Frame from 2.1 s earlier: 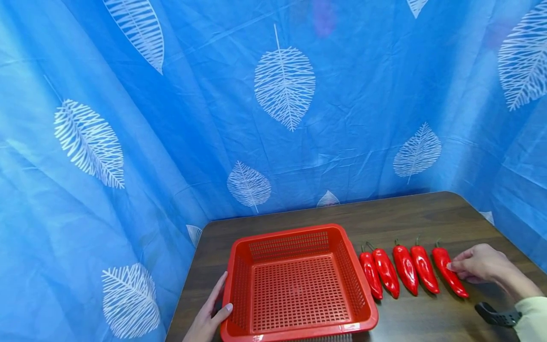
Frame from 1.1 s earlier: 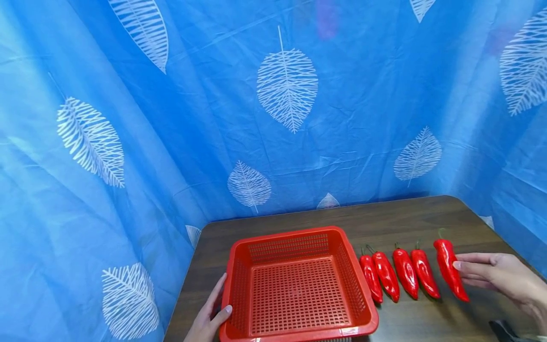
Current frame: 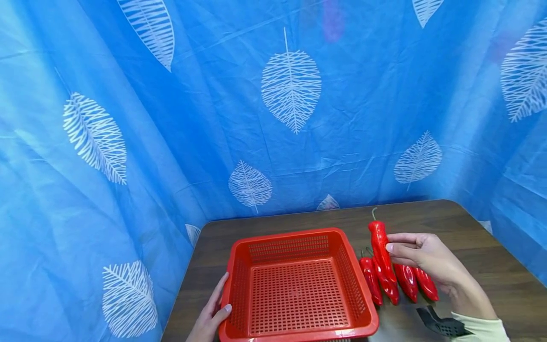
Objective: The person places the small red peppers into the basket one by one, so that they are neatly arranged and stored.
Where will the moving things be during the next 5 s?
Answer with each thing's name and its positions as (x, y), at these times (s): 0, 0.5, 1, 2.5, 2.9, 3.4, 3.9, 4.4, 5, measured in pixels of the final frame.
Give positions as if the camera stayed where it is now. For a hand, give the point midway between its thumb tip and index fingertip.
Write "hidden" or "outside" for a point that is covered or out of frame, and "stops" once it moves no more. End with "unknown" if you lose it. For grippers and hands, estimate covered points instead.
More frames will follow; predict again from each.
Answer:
small red pepper: (381, 252) (338, 255) (300, 265) (252, 290) (251, 303) stops
right hand: (390, 244) (344, 247) (305, 258) (256, 287) (257, 298) (256, 298) (264, 294) (289, 285) (342, 267)

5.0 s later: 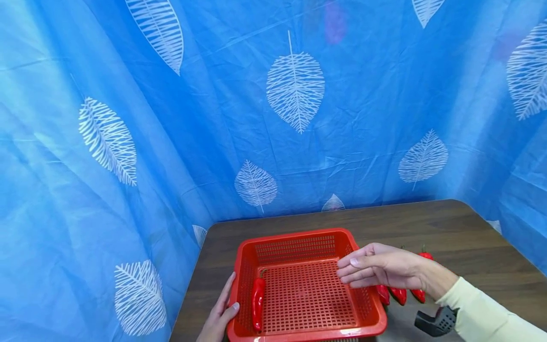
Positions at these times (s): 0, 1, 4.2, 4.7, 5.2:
small red pepper: (426, 257) (426, 257) (433, 269) (425, 258) (383, 254)
right hand: (347, 266) (446, 257) (441, 267) (441, 254) unknown

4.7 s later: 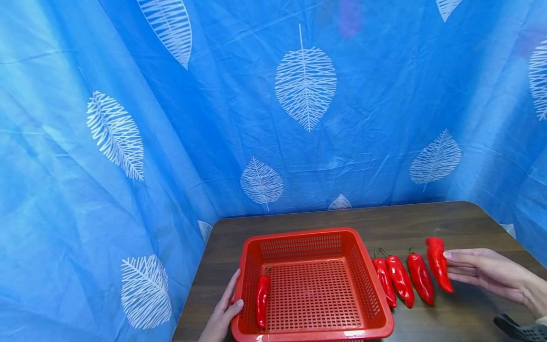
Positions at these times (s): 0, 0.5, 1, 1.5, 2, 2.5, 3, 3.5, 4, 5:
small red pepper: (438, 264) (393, 258) (346, 253) (300, 261) (280, 274) (278, 289) (279, 294) (275, 295) stops

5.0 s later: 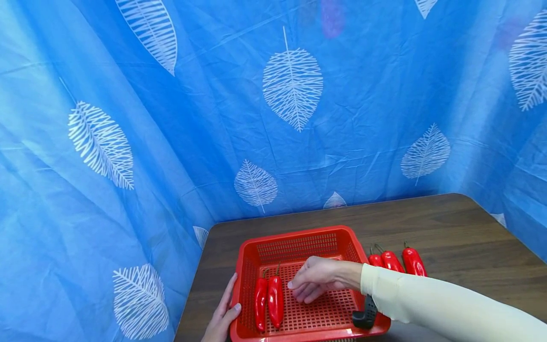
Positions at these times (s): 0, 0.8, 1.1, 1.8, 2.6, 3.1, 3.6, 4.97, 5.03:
small red pepper: (414, 263) (414, 263) (414, 263) (414, 263) (414, 263) (414, 263) (414, 263) (418, 248) (418, 247)
right hand: (292, 289) (323, 272) (337, 264) (388, 248) (436, 254) (430, 262) (420, 261) (422, 255) (423, 255)

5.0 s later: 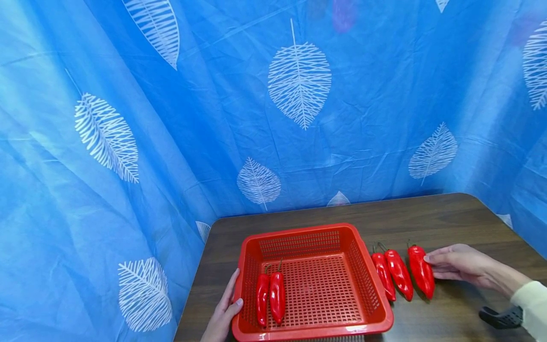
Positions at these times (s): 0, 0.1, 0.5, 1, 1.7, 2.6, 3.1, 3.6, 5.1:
small red pepper: (421, 271) (421, 270) (412, 260) (390, 254) (348, 260) (308, 278) (291, 287) (286, 289) (285, 304)
right hand: (427, 262) (428, 262) (421, 252) (395, 243) (355, 247) (313, 266) (296, 274) (292, 278) (292, 293)

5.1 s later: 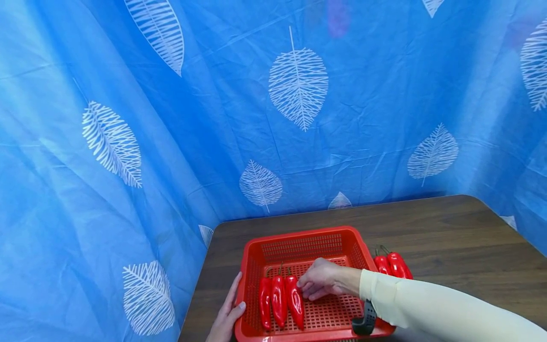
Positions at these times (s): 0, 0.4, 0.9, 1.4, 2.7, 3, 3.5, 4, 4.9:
right hand: (300, 289) (309, 283) (326, 280) (340, 271) (402, 257) (412, 263) (417, 267) (410, 269) (407, 270)

